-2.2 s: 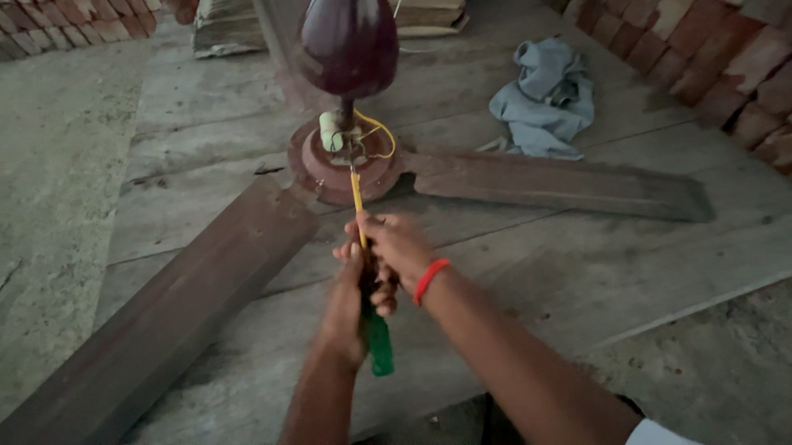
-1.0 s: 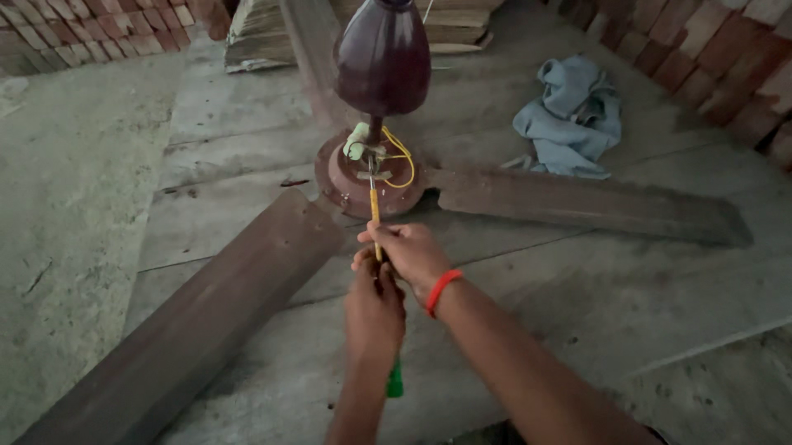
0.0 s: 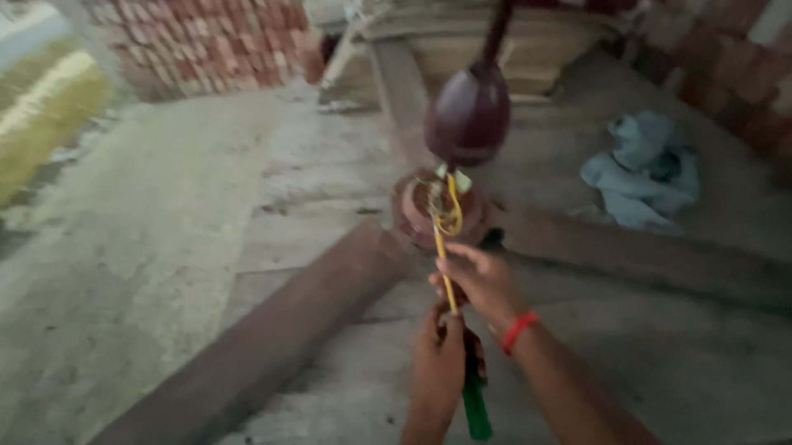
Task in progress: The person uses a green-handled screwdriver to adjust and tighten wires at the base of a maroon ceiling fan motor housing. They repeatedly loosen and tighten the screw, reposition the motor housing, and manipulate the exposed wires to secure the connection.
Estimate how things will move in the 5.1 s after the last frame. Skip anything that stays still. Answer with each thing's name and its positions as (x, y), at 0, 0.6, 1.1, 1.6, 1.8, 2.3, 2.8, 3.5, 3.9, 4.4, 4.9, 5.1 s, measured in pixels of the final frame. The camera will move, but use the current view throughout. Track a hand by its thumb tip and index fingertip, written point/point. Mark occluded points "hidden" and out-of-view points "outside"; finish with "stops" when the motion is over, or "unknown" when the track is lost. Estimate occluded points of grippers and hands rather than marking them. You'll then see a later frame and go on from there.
green-handled screwdriver with yellow shaft: (457, 324) (445, 314) (464, 289) (484, 275) (490, 285) (488, 294) (485, 293) (488, 296) (485, 292) (485, 288) stops
maroon ceiling fan motor and downrod assembly: (467, 124) (467, 124) (467, 124) (458, 132) (465, 129) (461, 125) (458, 140) (456, 139) stops
left hand: (453, 313)/(462, 300) (450, 320)/(450, 312) (458, 303)/(457, 306) (446, 173)/(438, 161) (447, 188)/(444, 189) (456, 173)/(446, 169) (441, 181)/(445, 166) (447, 183)/(447, 176) (443, 184)/(442, 178) (444, 185)/(437, 186) stops
right hand: (440, 262)/(441, 251) (436, 277)/(436, 262) (447, 263)/(440, 262) (476, 257)/(468, 273) (477, 251)/(470, 269) (477, 278)/(471, 277) (472, 278)/(473, 278) (471, 264)/(468, 268) (471, 259)/(463, 264) stops

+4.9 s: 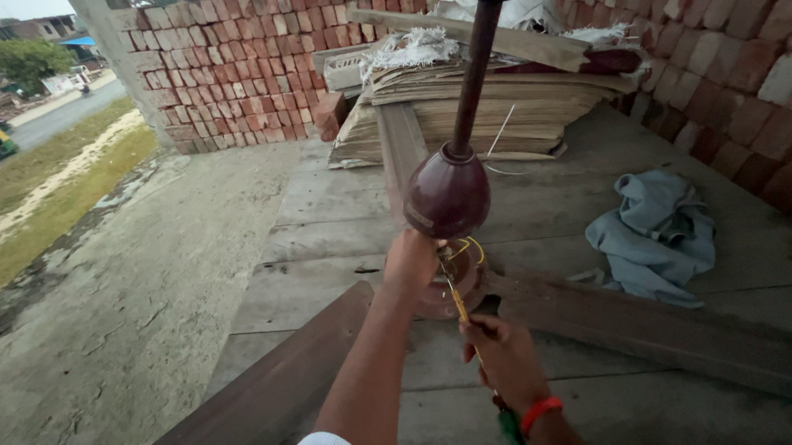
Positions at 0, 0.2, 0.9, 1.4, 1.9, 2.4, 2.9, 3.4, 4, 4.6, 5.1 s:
green-handled screwdriver with yellow shaft: (479, 356) (479, 355) (468, 332) (482, 344) (461, 330) (460, 324) (460, 319) (463, 316) (479, 376) (484, 370) (483, 378)
left hand: (441, 242)/(436, 243) (441, 241)/(435, 243) (430, 249)/(430, 242) (440, 247)/(429, 246) (438, 248)/(431, 248) (439, 248)/(433, 241) (433, 250)/(431, 243) (435, 251)/(433, 243) (461, 363)/(462, 382) (482, 363)/(504, 391) (472, 368)/(501, 403)
right hand: (464, 323)/(458, 331) (465, 324)/(460, 332) (463, 318)/(460, 325) (472, 310)/(453, 319) (456, 327)/(453, 329) (457, 316)/(455, 323) (457, 320)/(460, 328) (460, 312)/(459, 311) (464, 297)/(450, 303) (458, 303)/(452, 312) (464, 305)/(449, 311)

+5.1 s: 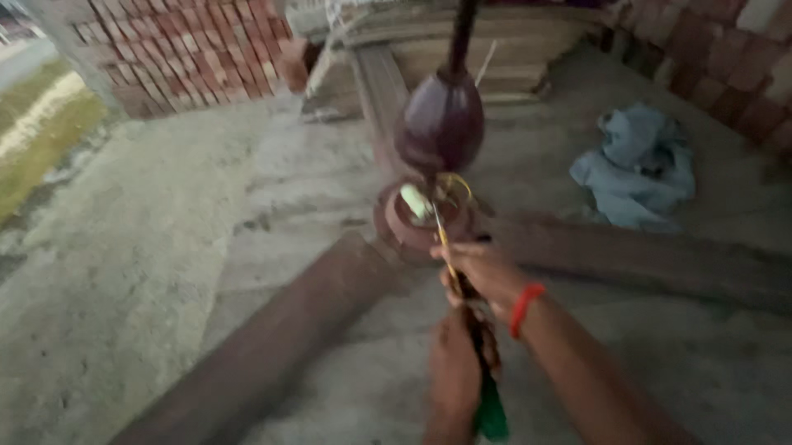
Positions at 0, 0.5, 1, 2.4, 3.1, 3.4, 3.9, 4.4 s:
green-handled screwdriver with yellow shaft: (467, 309) (472, 321) (479, 309) (500, 301) (498, 291) (493, 293) stops
left hand: (456, 300)/(485, 328) (463, 301)/(496, 319) (474, 296)/(500, 309) (475, 277)/(487, 280) (430, 243)/(412, 202) (431, 238)/(408, 200) stops
right hand: (445, 242)/(431, 251) (494, 289)/(485, 308) (501, 323)/(475, 340) (517, 309)/(495, 318) (528, 325)/(519, 322) (518, 323)/(511, 325) (515, 329)/(509, 326) (518, 330)/(513, 332)

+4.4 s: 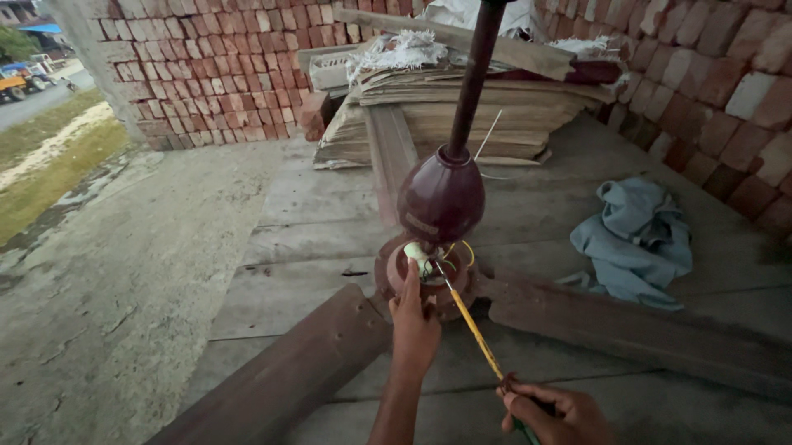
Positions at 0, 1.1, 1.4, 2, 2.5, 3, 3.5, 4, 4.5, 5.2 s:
green-handled screwdriver with yellow shaft: (491, 361) (492, 360) (493, 360) (494, 359) (500, 359) (500, 352) (494, 350) (498, 348) (486, 353) (481, 346)
left hand: (432, 302)/(410, 258) (430, 305)/(412, 258) (431, 308)/(412, 258) (431, 311)/(412, 259) (434, 305)/(410, 258) (460, 298)/(477, 304) (466, 297)/(478, 295) (433, 297)/(413, 256) (439, 302)/(415, 260) (437, 303)/(414, 255)
right hand: (516, 400)/(511, 400) (511, 416)/(500, 397) (510, 412)/(506, 398) (505, 410)/(500, 389) (522, 371)/(514, 394) (515, 363)/(498, 375) (496, 381)/(511, 408) (501, 380)/(502, 354) (497, 364)/(489, 387) (473, 351)/(473, 374)

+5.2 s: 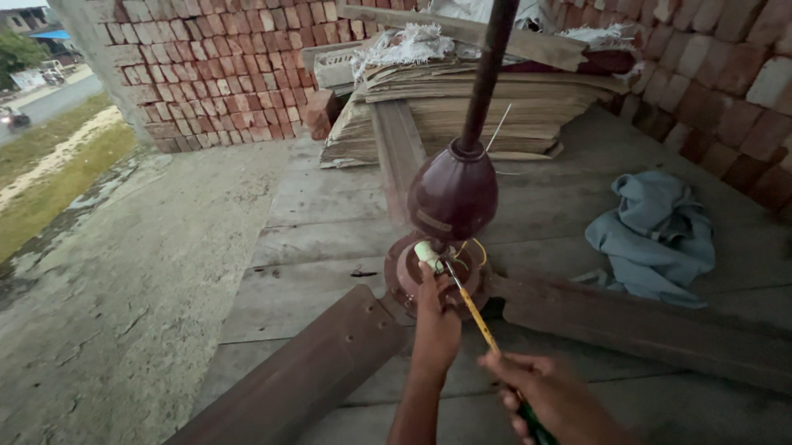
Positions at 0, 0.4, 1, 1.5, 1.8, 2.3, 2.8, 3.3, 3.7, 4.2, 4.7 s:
green-handled screwdriver with yellow shaft: (496, 351) (514, 352) (503, 355) (492, 354) (491, 355) (488, 357) (490, 361) (484, 362) (484, 362) (486, 360) (489, 358)
right hand: (488, 356)/(487, 380) (505, 336)/(502, 364) (498, 326)/(477, 345) (486, 299)/(457, 328) (475, 324)/(474, 338) (469, 312)/(475, 332) (475, 312)/(469, 328) (468, 314)/(464, 335) (467, 313)/(463, 331) (473, 308)/(470, 329) (474, 305)/(468, 320)

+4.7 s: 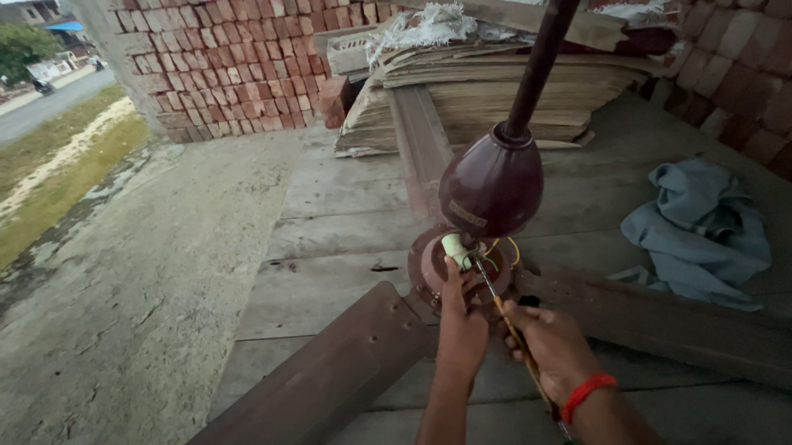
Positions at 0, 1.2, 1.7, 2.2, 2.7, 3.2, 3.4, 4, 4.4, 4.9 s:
green-handled screwdriver with yellow shaft: (531, 365) (541, 441) stops
maroon ceiling fan motor and downrod assembly: (490, 188) (494, 190) (501, 188) (501, 187) (500, 187) (515, 184) (503, 181) (496, 182) (497, 182) (504, 182)
left hand: (476, 316)/(448, 258) (472, 314)/(448, 257) (475, 317)/(453, 257) (478, 315)/(454, 255) (477, 318)/(451, 258) (489, 317)/(459, 262) stops
right hand: (505, 304)/(498, 320) (503, 312)/(503, 308) (483, 258)/(493, 262) (479, 258)/(476, 266) (480, 258)/(478, 273) (491, 260)/(485, 262) (488, 261)/(487, 268) (483, 260)/(479, 263) (486, 261)/(482, 263) (492, 267)/(486, 277)

